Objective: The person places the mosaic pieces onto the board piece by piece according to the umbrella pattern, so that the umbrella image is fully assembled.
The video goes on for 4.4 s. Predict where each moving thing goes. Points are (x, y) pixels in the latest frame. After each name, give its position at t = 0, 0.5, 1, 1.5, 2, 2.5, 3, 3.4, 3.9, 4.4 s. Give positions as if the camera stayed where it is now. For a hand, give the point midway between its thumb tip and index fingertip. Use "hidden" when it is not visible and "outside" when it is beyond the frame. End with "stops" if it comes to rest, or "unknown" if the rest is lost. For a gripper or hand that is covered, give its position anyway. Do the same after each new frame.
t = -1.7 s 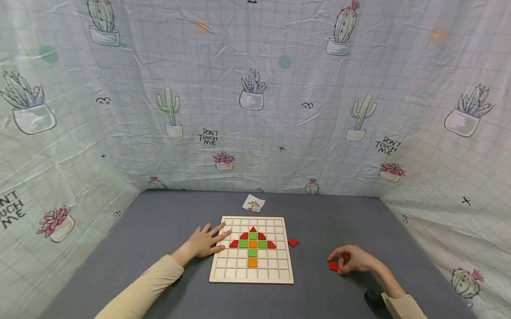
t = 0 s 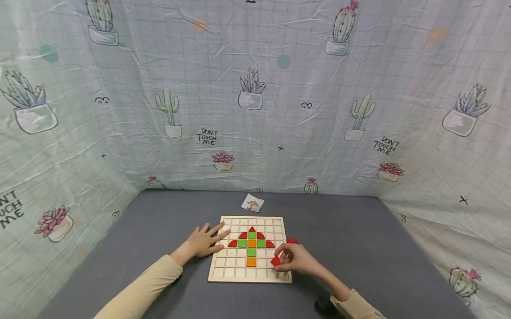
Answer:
red quarter-circle mosaic piece: (275, 261) (258, 268) (252, 270) stops
right hand: (274, 266) (256, 272) (251, 274) (252, 274) (251, 274) (252, 271) (264, 258) (275, 249) (285, 246) (287, 245)

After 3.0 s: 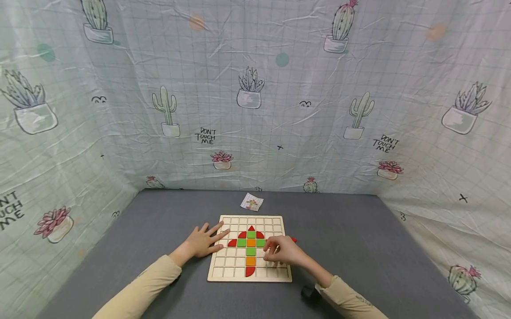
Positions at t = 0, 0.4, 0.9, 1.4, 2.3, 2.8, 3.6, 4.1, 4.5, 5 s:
red quarter-circle mosaic piece: (295, 239) (295, 239) (295, 239) (290, 241) (292, 242) (291, 243) (271, 251) (256, 260) (245, 265) (239, 271)
right hand: (263, 258) (275, 249) (284, 245) (286, 244) (291, 243) (291, 244) (271, 252) (256, 260) (245, 265) (238, 269)

